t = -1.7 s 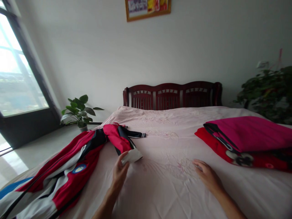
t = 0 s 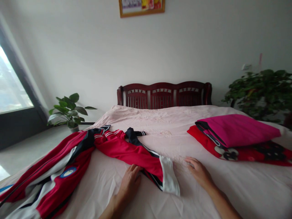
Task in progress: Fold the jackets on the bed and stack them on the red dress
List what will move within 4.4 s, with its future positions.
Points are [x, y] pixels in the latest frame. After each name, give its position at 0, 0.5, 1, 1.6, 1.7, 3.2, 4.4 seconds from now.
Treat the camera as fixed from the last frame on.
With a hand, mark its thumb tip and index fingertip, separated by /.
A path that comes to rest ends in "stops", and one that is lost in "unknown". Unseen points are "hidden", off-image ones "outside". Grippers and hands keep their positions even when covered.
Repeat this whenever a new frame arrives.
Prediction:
red, navy and white track jacket: [132, 154] [132, 154] [132, 154] [132, 153] [132, 153] [153, 151] [155, 154]
left hand: [138, 178]/[145, 170] [138, 177]/[144, 170] [138, 174]/[144, 171] [135, 172]/[140, 159] [135, 172]/[140, 160] [124, 163]/[127, 158] [130, 137]/[130, 142]
right hand: [189, 164]/[184, 160] [189, 165]/[184, 160] [189, 165]/[184, 160] [167, 173]/[165, 167] [164, 174]/[163, 164] [167, 137]/[165, 138] [161, 164]/[158, 169]

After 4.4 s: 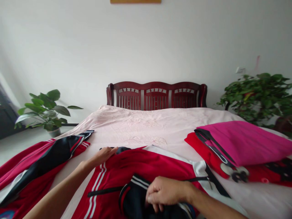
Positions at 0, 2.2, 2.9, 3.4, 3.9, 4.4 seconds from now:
red, navy and white track jacket: [146, 173] [140, 173] [146, 177] [140, 185] [140, 187] [142, 181]
left hand: [114, 150]/[113, 156] [107, 152]/[100, 147] [97, 173]/[97, 172] [61, 215]/[70, 211] [89, 163]/[91, 163] [105, 146]/[102, 147]
right hand: [153, 200]/[148, 209] [182, 155]/[184, 153] [177, 157]/[176, 151] outside [184, 149]/[183, 149] [177, 146]/[179, 145]

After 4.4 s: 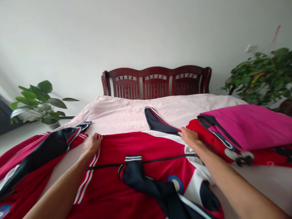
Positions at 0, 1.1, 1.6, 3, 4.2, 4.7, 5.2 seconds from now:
red, navy and white track jacket: [144, 167] [142, 170] [142, 181] [144, 174] [144, 181] [146, 175] [145, 177]
left hand: [103, 137]/[101, 138] [118, 193]/[120, 179] [98, 210]/[108, 200] outside [91, 160]/[91, 157] [103, 140]/[99, 144] [102, 137]/[98, 134]
right hand: [179, 133]/[181, 132] [154, 189]/[151, 166] [278, 212]/[271, 171] outside unknown

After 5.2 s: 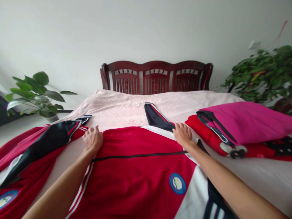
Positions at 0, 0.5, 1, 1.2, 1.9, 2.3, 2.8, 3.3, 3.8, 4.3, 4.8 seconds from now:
left hand: [103, 130]/[99, 127] [125, 136]/[124, 130] [123, 132]/[124, 130] [124, 132]/[125, 129] [123, 132]/[123, 128] [108, 137]/[111, 132] [74, 200]/[73, 185] [59, 209]/[71, 195] [100, 185]/[108, 172] [121, 165]/[120, 152] [158, 177]/[158, 161]
right hand: [174, 129]/[175, 125] [159, 135]/[159, 128] [141, 149]/[141, 145] [131, 162]/[132, 161] [161, 140]/[161, 132] [165, 143]/[164, 135] outside outside outside outside outside

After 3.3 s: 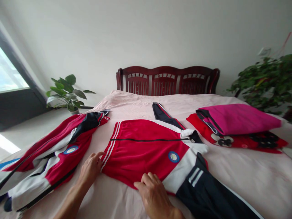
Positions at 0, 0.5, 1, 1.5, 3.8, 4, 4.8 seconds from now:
red, navy and white track jacket: [148, 151] [149, 151] [149, 151] [148, 150] [154, 144] [154, 144] [150, 143]
left hand: [101, 159]/[105, 155] [125, 148]/[128, 143] [136, 143]/[134, 136] [161, 152]/[162, 142] [113, 146]/[114, 147] [114, 144]/[115, 146] [128, 141]/[134, 139]
right hand: [142, 187]/[136, 189] [140, 190]/[136, 189] [140, 193]/[139, 194] [138, 196]/[137, 192] [204, 131]/[206, 130] unknown

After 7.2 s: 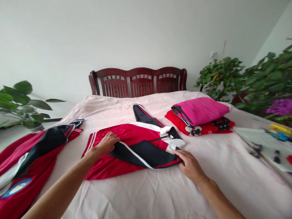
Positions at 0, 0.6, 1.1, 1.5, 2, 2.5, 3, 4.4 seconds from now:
left hand: [113, 145]/[120, 143] [86, 170]/[94, 165] [88, 179]/[95, 172] [109, 161]/[113, 157] [108, 165]/[111, 155] [100, 160]/[102, 153] stops
right hand: [183, 161]/[172, 150] [182, 154]/[174, 148] [184, 159]/[175, 151] [166, 153]/[162, 146] [155, 155]/[152, 145] [158, 152]/[157, 143] stops

